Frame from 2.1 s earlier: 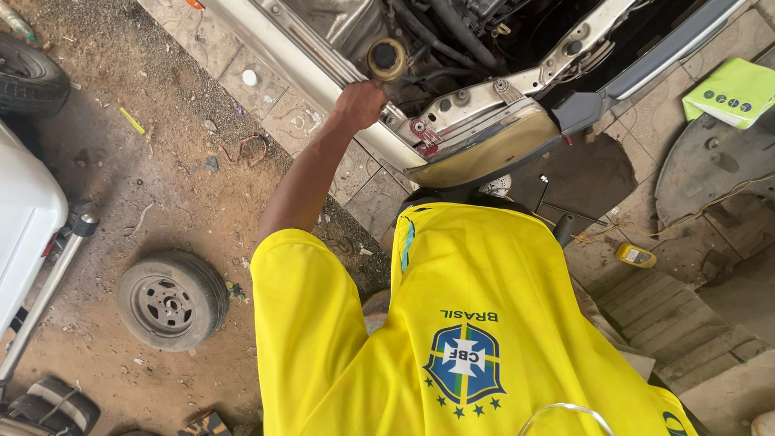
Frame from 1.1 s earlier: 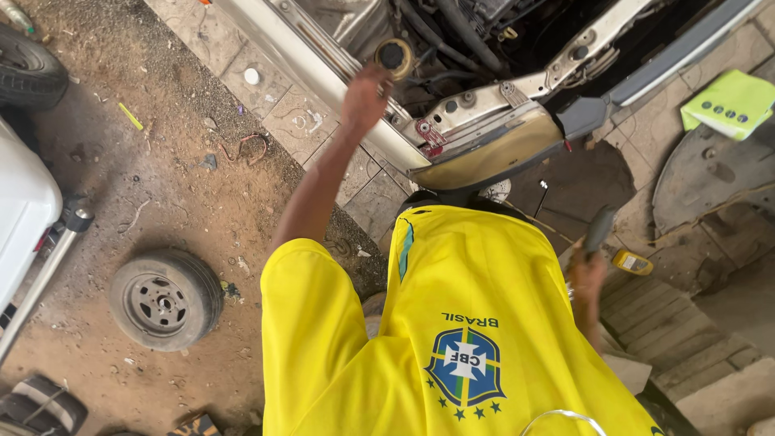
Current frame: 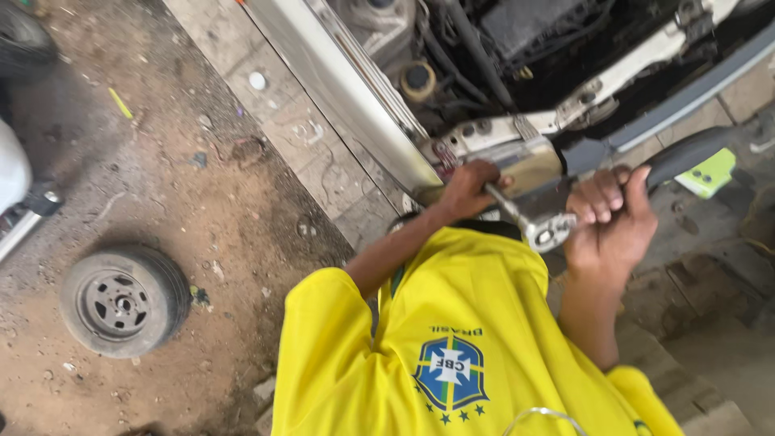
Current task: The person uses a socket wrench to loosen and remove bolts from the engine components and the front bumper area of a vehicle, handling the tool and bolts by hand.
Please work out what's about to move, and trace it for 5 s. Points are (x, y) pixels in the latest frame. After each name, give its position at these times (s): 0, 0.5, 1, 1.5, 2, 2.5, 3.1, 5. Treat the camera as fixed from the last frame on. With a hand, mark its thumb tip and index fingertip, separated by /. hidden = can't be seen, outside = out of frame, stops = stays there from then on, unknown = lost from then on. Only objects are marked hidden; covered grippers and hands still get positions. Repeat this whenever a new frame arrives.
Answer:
chrome ratchet socket wrench with extension and black handle: (562, 225) (611, 180) (581, 116) (517, 46) (461, 12) outside outside outside
left hand: (511, 183)/(492, 186) (532, 137)/(516, 143) (517, 66)/(495, 90) (428, 5)/(410, 2) (403, 4)/outside outside outside outside
right hand: (652, 177)/(627, 187) (670, 161)/(685, 142) (570, 184)/(583, 179) (484, 116)/(494, 112) (438, 65)/(451, 61) (426, 42)/(443, 39) (420, 40)/(437, 19) unknown

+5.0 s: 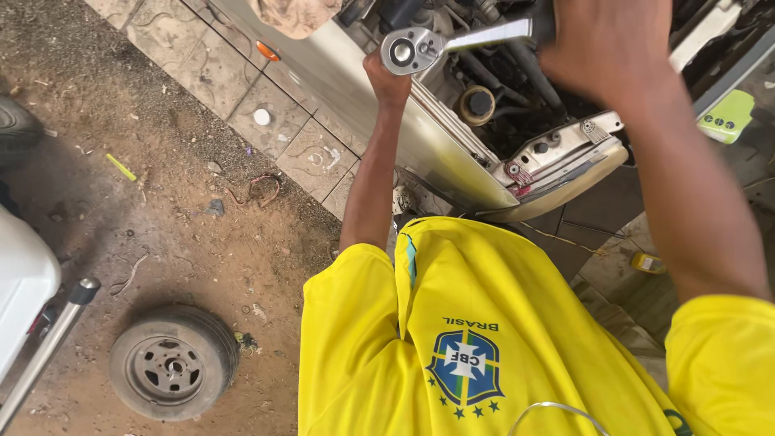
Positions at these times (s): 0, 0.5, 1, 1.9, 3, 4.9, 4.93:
chrome ratchet socket wrench with extension and black handle: (458, 41) (452, 76) (459, 36) (444, 13) (452, 37) (476, 17) (472, 21)
left hand: (408, 50)/(403, 49) (403, 53)/(395, 48) (396, 70)/(397, 57) (392, 80)/(385, 77) (395, 77)/(388, 75) (400, 75)/(390, 88) (400, 77)/(392, 85)

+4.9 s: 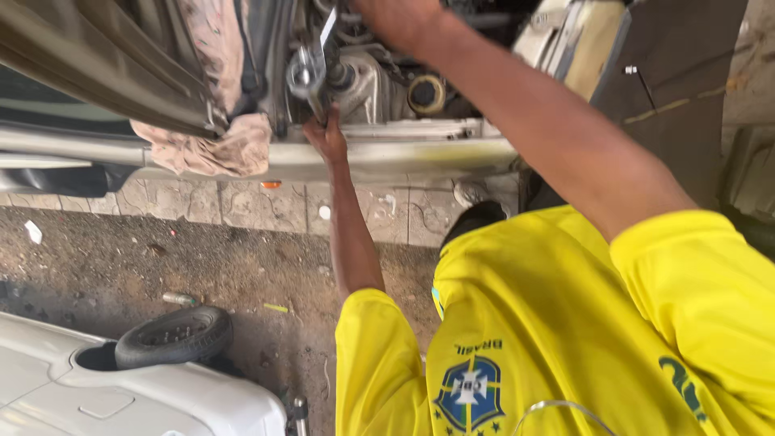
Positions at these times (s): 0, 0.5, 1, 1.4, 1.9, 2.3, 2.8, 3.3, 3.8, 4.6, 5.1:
chrome ratchet socket wrench with extension and black handle: (322, 42) (357, 144) (347, 46) (409, 73) (568, 146) (628, 172) (655, 176) (682, 167) outside outside outside
left hand: (335, 113)/(335, 122) (332, 116)/(319, 114) (346, 108)/(345, 118) (329, 105)/(328, 96) (324, 127)/(321, 135) (319, 128)/(318, 135) (490, 170)/(494, 163) (671, 259)/(700, 213) outside (581, 47)/(576, 44) (573, 22)/(567, 19)
right hand: (377, 16)/(361, 3) (410, 184)/(405, 158) (370, 36)/(355, 33) (401, 116)/(416, 70) (543, 169)/(568, 148) (597, 187)/(625, 180) (624, 190)/(646, 179) (661, 187)/(685, 170) (754, 138)/outside outside outside

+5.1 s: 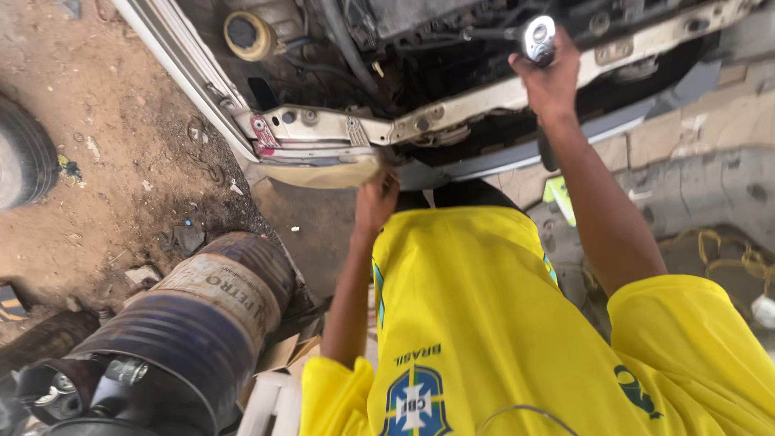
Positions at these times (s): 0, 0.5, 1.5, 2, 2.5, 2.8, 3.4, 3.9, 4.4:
chrome ratchet socket wrench with extension and black handle: (540, 46) (513, 5) (484, 91) (503, 81) (485, 93) (498, 91) (510, 84) (512, 86) (513, 80)
left hand: (396, 180)/(396, 173) (417, 207)/(416, 202) (455, 131)/(451, 121) (503, 47)/(491, 51) (483, 32)/(478, 38) (486, 35)/(482, 38) (510, 63)/(507, 62) (511, 45)/(494, 63) (505, 37)/(492, 58)
right hand: (513, 58)/(530, 40) (499, 23)/(508, 5) (491, 105)/(506, 74) (495, 88)/(512, 68) (490, 134)/(503, 116) (525, 118)/(528, 105) (529, 115)/(536, 105) (535, 114)/(539, 103) (540, 103)/(540, 90)

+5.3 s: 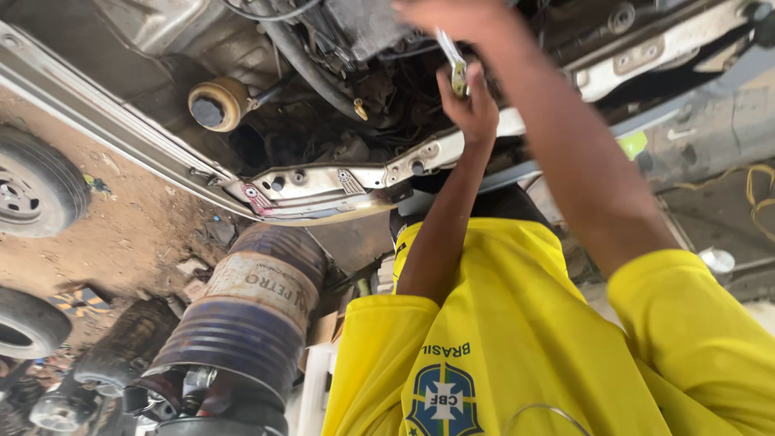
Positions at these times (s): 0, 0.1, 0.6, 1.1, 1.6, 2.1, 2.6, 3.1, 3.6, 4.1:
chrome ratchet socket wrench with extension and black handle: (454, 61) (466, 66) (484, 105) (498, 113) (451, 131) (498, 97) (487, 109) (478, 118) (489, 140) (477, 70)
left hand: (475, 68)/(471, 65) (492, 73)/(473, 65) (532, 67)/(504, 68) (523, 68)/(494, 74) (483, 84)/(451, 86) (469, 67)/(445, 82) (482, 42)/(465, 58) (488, 64)/(468, 72) (474, 62)/(451, 76) (478, 53)/(452, 69)
right hand: (357, 24)/(380, 45) (338, 46)/(339, 14) (386, 163)/(365, 148) (384, 211)/(391, 192) (409, 215)/(423, 183) (619, 51)/(627, 20) (377, 52)/(339, 17) (409, 186)/(388, 173) (534, 170)/(535, 155) unknown

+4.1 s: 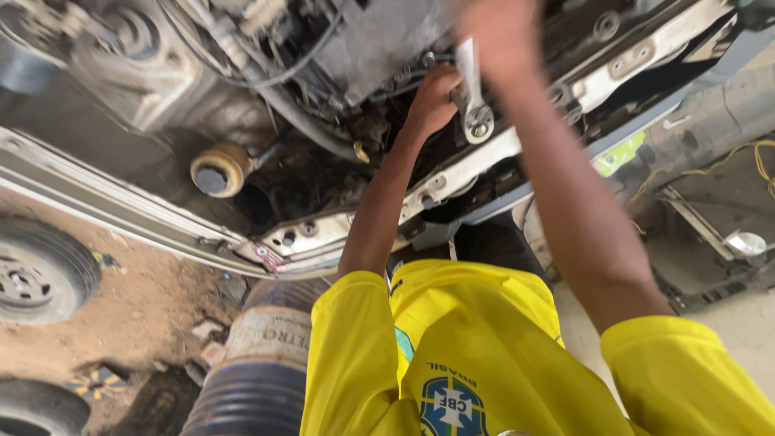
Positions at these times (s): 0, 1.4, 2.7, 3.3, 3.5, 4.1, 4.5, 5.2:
chrome ratchet socket wrench with extension and black handle: (472, 91) (444, 85) (453, 80) (533, 171) (526, 242) (640, 313) (655, 319) (657, 319)
left hand: (472, 75)/(449, 92) (463, 71)/(459, 70) (462, 91)/(460, 83) (553, 136)/(535, 146) (572, 196)/(574, 183) (436, 41)/(433, 35) (433, 56)/(430, 50) (436, 54)/(432, 49)

